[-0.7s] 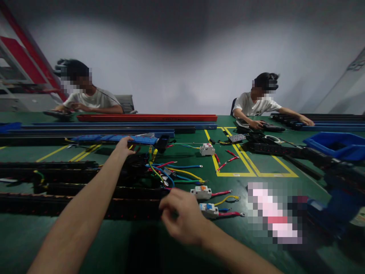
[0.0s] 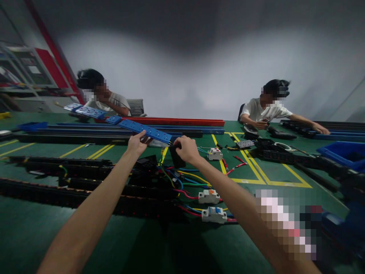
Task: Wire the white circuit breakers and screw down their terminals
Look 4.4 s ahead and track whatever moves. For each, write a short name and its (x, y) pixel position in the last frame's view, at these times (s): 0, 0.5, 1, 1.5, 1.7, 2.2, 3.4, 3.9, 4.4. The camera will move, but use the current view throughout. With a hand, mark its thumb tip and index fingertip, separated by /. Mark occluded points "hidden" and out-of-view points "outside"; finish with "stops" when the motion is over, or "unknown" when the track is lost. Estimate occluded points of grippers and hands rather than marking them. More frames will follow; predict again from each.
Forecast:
blue socket strip with wires: (123, 124) (89, 122) (26, 150) (11, 254) (50, 254) (91, 231) (94, 237) (97, 228) (93, 235)
left hand: (146, 131)/(143, 129) (122, 118)/(118, 116) (66, 152)/(57, 147) (74, 247)/(55, 238) (88, 252)/(77, 238) (115, 236)/(113, 227) (143, 238)/(150, 212) (146, 233)/(149, 206) (150, 231)/(151, 205)
right hand: (179, 147)/(175, 144) (176, 155)/(174, 144) (243, 171)/(240, 168) (254, 240)/(244, 220) (235, 261)/(222, 236) (221, 245)/(218, 243) (226, 231)/(229, 234) (231, 226)/(232, 223) (235, 220)/(235, 215)

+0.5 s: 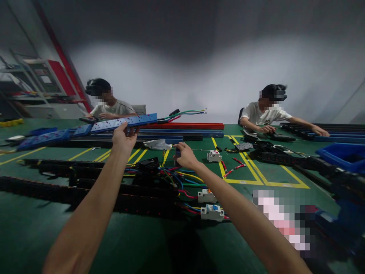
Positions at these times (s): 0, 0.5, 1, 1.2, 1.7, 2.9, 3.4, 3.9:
blue socket strip with wires: (100, 127) (52, 150) (42, 233) (69, 238) (100, 223) (104, 227) (106, 220) (103, 225)
left hand: (127, 123)/(124, 121) (83, 152)/(76, 148) (88, 233)/(74, 224) (98, 240)/(90, 227) (121, 230)/(119, 221) (145, 233)/(152, 209) (148, 229)/(151, 204) (152, 227)/(153, 202)
right hand: (176, 156)/(174, 146) (233, 168)/(230, 165) (241, 226)/(234, 209) (227, 247)/(216, 227) (216, 237)/(215, 237) (222, 226)/(225, 230) (227, 221)/(228, 219) (230, 215)/(231, 212)

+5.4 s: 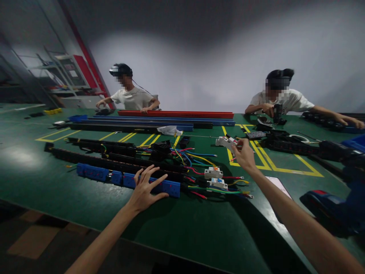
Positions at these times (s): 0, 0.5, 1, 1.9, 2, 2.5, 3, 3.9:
white circuit breaker with red switch: (230, 144) (233, 207) (227, 212) (222, 202) (222, 202) (219, 199) (216, 199) (213, 197)
left hand: (165, 191)/(167, 176) (165, 192)/(174, 182) (157, 188)/(177, 179) (184, 202)/(191, 190) (192, 206)/(198, 194) (197, 200)/(203, 195) (198, 199)/(203, 196) (199, 200)/(201, 200)
right hand: (233, 145)/(237, 143) (239, 201)/(240, 199) (230, 206)/(230, 204) (228, 202)/(228, 198) (228, 203)/(227, 198) (225, 203)/(220, 197) (221, 204)/(217, 197) (217, 199)/(212, 184)

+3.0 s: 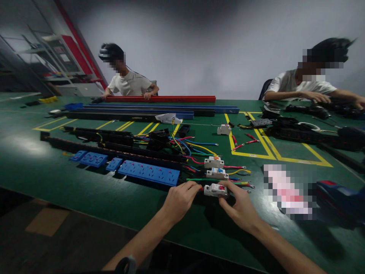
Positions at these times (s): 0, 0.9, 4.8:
left hand: (197, 190)/(202, 186) (197, 190)/(200, 190) (201, 192)/(214, 180)
right hand: (221, 195)/(217, 188) (217, 190)/(212, 175) unknown

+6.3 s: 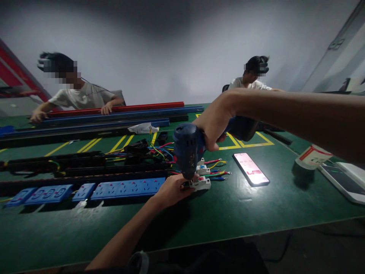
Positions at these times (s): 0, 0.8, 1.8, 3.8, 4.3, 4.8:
blue cordless drill: (194, 143) (203, 142) (207, 140) (304, 147) (304, 146) (301, 145)
left hand: (191, 189)/(198, 177) (192, 189)/(197, 176) (192, 189)/(197, 177) (193, 190)/(200, 176) (201, 182)/(202, 168) (212, 188)/(215, 173)
right hand: (215, 149)/(215, 146) (216, 151)/(218, 145) (217, 152)/(219, 149) (288, 150)/(286, 150) (291, 150)/(288, 154) unknown

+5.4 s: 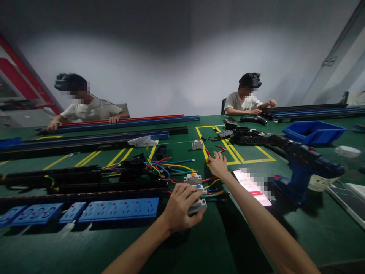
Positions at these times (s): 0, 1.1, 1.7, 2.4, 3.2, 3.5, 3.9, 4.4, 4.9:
short red wire: (210, 159) (211, 201) (210, 202) (210, 202) (218, 206) (218, 207) (217, 203) (217, 205) (217, 202)
left hand: (202, 210)/(205, 193) (204, 208)/(207, 194) (204, 208)/(207, 195) (205, 206)/(212, 187) (206, 204)/(212, 189) (206, 205)/(212, 189) (207, 205)/(211, 188) (208, 205)/(214, 189) (208, 205)/(213, 190)
right hand: (212, 162)/(208, 158) (218, 203)/(211, 203) (214, 206)/(210, 203) (215, 206)/(211, 199) (231, 206)/(225, 199) (232, 212)/(228, 212) (228, 206)/(225, 204) (229, 208)/(226, 207) (226, 203)/(223, 202)

